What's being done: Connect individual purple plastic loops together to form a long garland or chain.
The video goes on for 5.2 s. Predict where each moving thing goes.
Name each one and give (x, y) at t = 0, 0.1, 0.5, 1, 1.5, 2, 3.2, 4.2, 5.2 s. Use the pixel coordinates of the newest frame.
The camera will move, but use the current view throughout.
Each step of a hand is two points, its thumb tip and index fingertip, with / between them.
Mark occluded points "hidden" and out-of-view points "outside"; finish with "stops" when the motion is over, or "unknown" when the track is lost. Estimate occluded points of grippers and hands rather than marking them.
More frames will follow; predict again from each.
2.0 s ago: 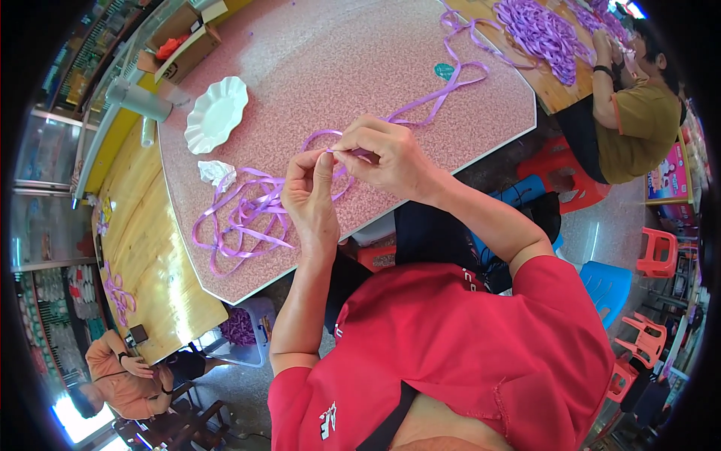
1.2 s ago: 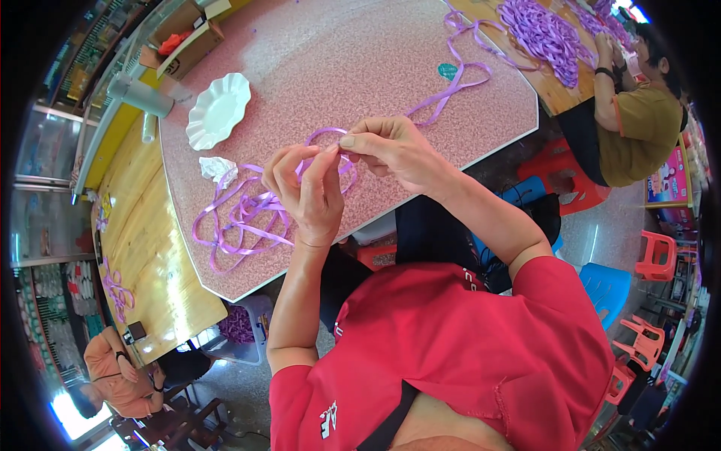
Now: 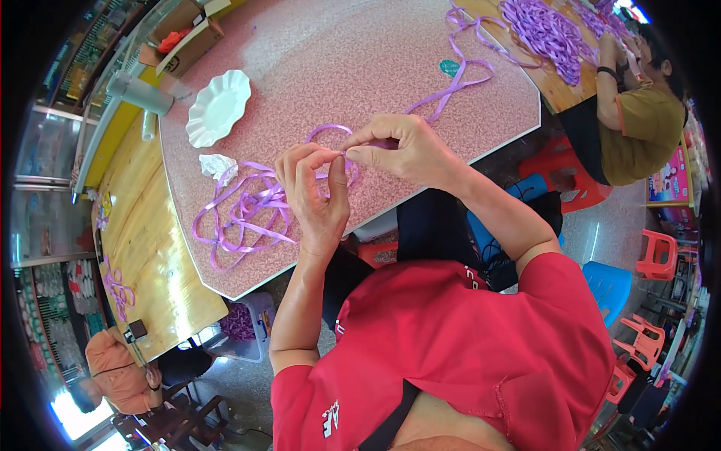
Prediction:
purple ribbon loop chain: (244, 212) (243, 212) (247, 204) (261, 200) (280, 190) (271, 195) stops
left hand: (341, 159)/(333, 154) (341, 161)/(332, 152) (350, 187)/(347, 173) (321, 225)/(315, 227) (296, 190)/(272, 159) (375, 181)/(372, 171) (166, 250)/(175, 262) (419, 127)/(430, 96) (211, 164)/(226, 132)
right hand: (356, 155)/(352, 150) (362, 152)/(361, 149) (366, 178)/(363, 171) (356, 211)/(354, 208) (398, 148)/(392, 134) (391, 175)/(383, 160) (477, 98)/(477, 93) (442, 145)/(435, 124) (557, 99)/(549, 90)

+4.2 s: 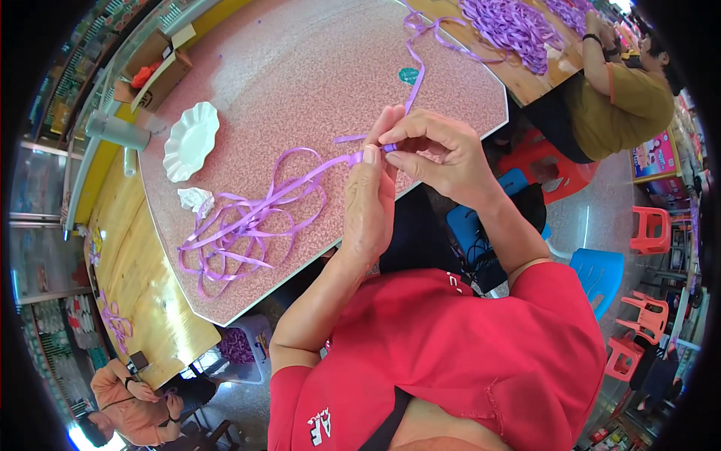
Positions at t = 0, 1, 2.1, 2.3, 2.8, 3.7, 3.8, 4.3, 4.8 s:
purple ribbon loop chain: (246, 223) (255, 220) (217, 245) stops
left hand: (371, 144)/(385, 110) (186, 199)/(197, 167) (280, 176)/(291, 151) (294, 177)/(301, 160) (289, 180)/(299, 175) (290, 185)/(290, 175) (291, 185)/(290, 175) (300, 187)/(299, 181) (308, 190)/(305, 188)
right hand: (398, 159)/(388, 139) (526, 91)/(517, 83) (311, 169)/(306, 159) (305, 171)/(295, 161) (306, 173)/(294, 165) (310, 171)/(301, 163) (313, 172)/(304, 166) (317, 177)/(309, 172) (326, 182)/(314, 180)

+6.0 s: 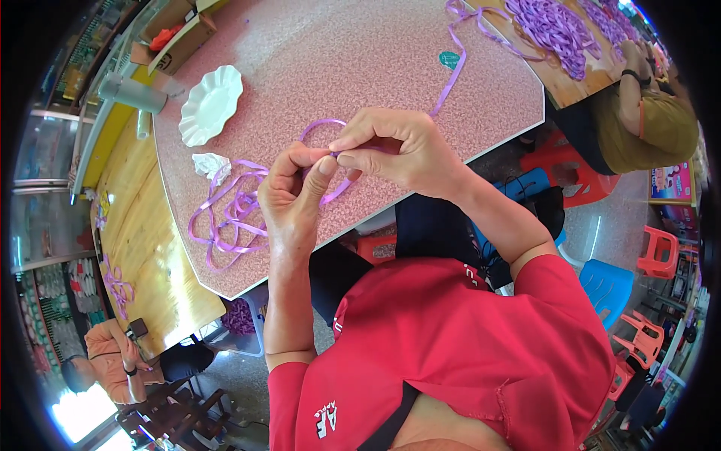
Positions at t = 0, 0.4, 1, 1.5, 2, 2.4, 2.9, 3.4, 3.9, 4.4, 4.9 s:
purple ribbon loop chain: (234, 212) (236, 207) (244, 202) (246, 200) (272, 187) (277, 186) (244, 200) (264, 193) (264, 193) (246, 204) (244, 207)
purple ribbon loop: (461, 62) (461, 62) (461, 62) (461, 62) (461, 62) (474, 57) (451, 61) (424, 57) (424, 56) (438, 70) (440, 75)
left hand: (332, 163)/(327, 159) (323, 161)/(334, 156) (318, 178)/(329, 173) (314, 147)/(333, 159) (206, 197)/(210, 191) (251, 180)/(238, 161) (338, 163)/(333, 164) (266, 111)/(254, 109) (287, 121)/(274, 114) (339, 129)/(342, 137) (330, 127)/(344, 137)
right hand: (347, 166)/(337, 153) (351, 159)/(342, 145) (351, 182)/(342, 172) (347, 160)/(338, 148) (443, 76)/(439, 66) (395, 118)/(396, 108) (360, 163)/(355, 149) (369, 128)/(364, 120) (364, 122)/(359, 115) (369, 134)/(361, 123) (371, 137)/(364, 130)

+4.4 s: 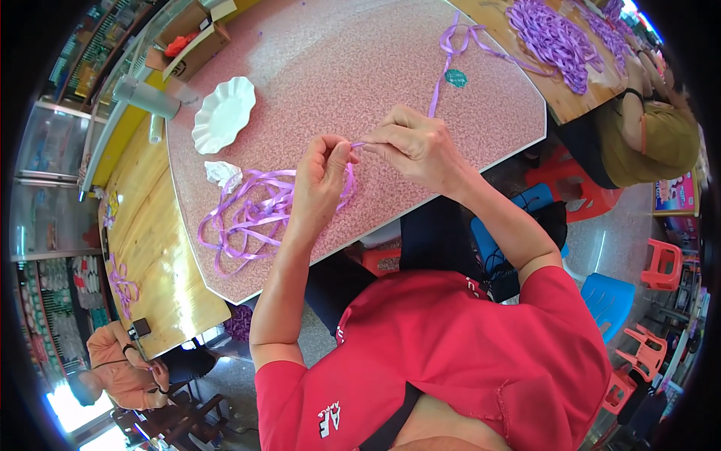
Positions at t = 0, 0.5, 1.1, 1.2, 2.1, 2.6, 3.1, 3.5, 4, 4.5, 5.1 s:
purple ribbon loop: (437, 92) (438, 98) (463, 89) (464, 89) (448, 99) (444, 101) (446, 100) (448, 98) (443, 99) (435, 96) (428, 97)
left hand: (347, 144)/(350, 152) (339, 142)/(352, 152) (363, 164)/(360, 165) (364, 167)/(361, 167) (361, 169)/(360, 165) (350, 162)/(348, 156) (345, 158)/(340, 144) (357, 164)/(334, 143) (358, 161)/(334, 139) (357, 158)/(351, 151) (361, 161)/(352, 151)
right hand: (375, 149)/(368, 139) (377, 153)/(371, 146) (381, 160)/(376, 152) (380, 160)/(375, 151) (367, 156)/(368, 165) (367, 160)/(362, 159) (377, 162)/(369, 160) (373, 163)/(368, 155) (368, 155)/(367, 154) (371, 147)/(370, 154) (371, 143)/(372, 158)

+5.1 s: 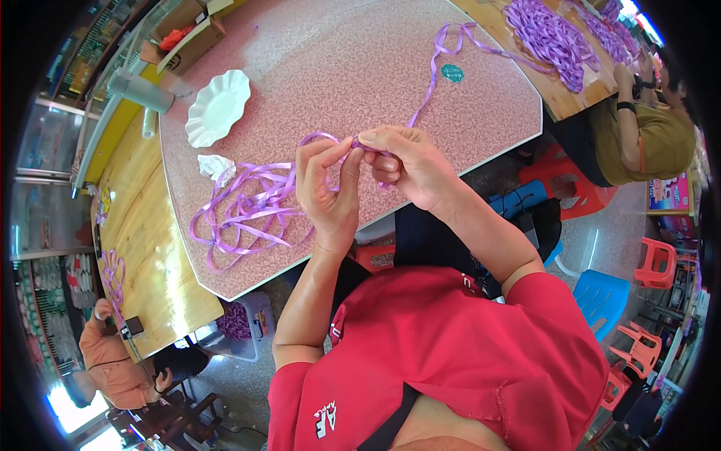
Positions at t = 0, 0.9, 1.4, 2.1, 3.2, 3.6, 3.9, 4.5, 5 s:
left hand: (358, 153)/(349, 143) (357, 155)/(351, 152) (347, 156)/(351, 152) (352, 156)/(352, 155) (372, 164)/(371, 166) (371, 165)/(370, 167) (370, 168)/(371, 162) (384, 186)/(376, 176) (362, 186)/(356, 172)
right hand: (368, 135)/(369, 150) (370, 153)/(367, 145) (370, 162)/(362, 154) (373, 157)/(365, 144) (388, 166)/(379, 154) (389, 169)/(382, 158) (396, 164)/(394, 156) (398, 177)/(399, 171) (401, 169)/(404, 165)

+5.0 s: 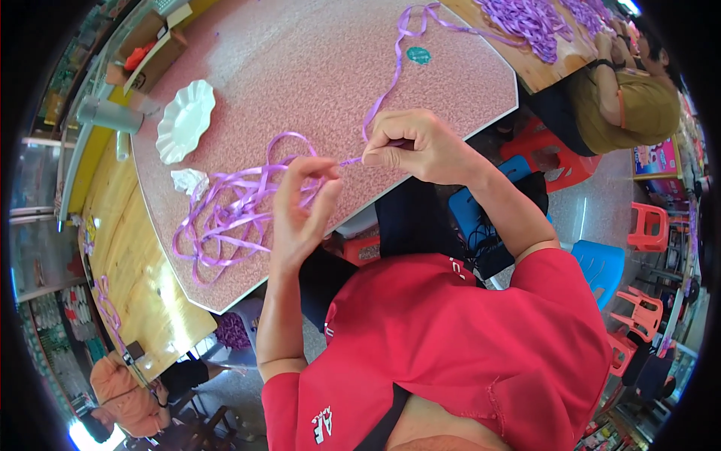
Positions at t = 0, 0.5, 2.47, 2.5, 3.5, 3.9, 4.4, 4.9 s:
purple ribbon loop chain: (228, 214) (227, 212) (211, 222) (208, 224) (216, 223) stops
purple ribbon loop: (397, 73) (397, 68) (429, 73) stops
left hand: (333, 182)/(326, 169) (348, 189)/(340, 189) (304, 183)/(303, 179) (299, 182)/(299, 180) (288, 157)/(314, 171) (305, 160)/(312, 166) (315, 159)/(323, 170) (311, 162)/(320, 168)
right hand: (371, 160)/(374, 156) (362, 181)/(368, 174) (321, 182)/(308, 167) (323, 179)/(311, 166) (317, 163)/(315, 158) (330, 161)/(317, 155) (336, 166)/(325, 157) (332, 163)/(324, 156)

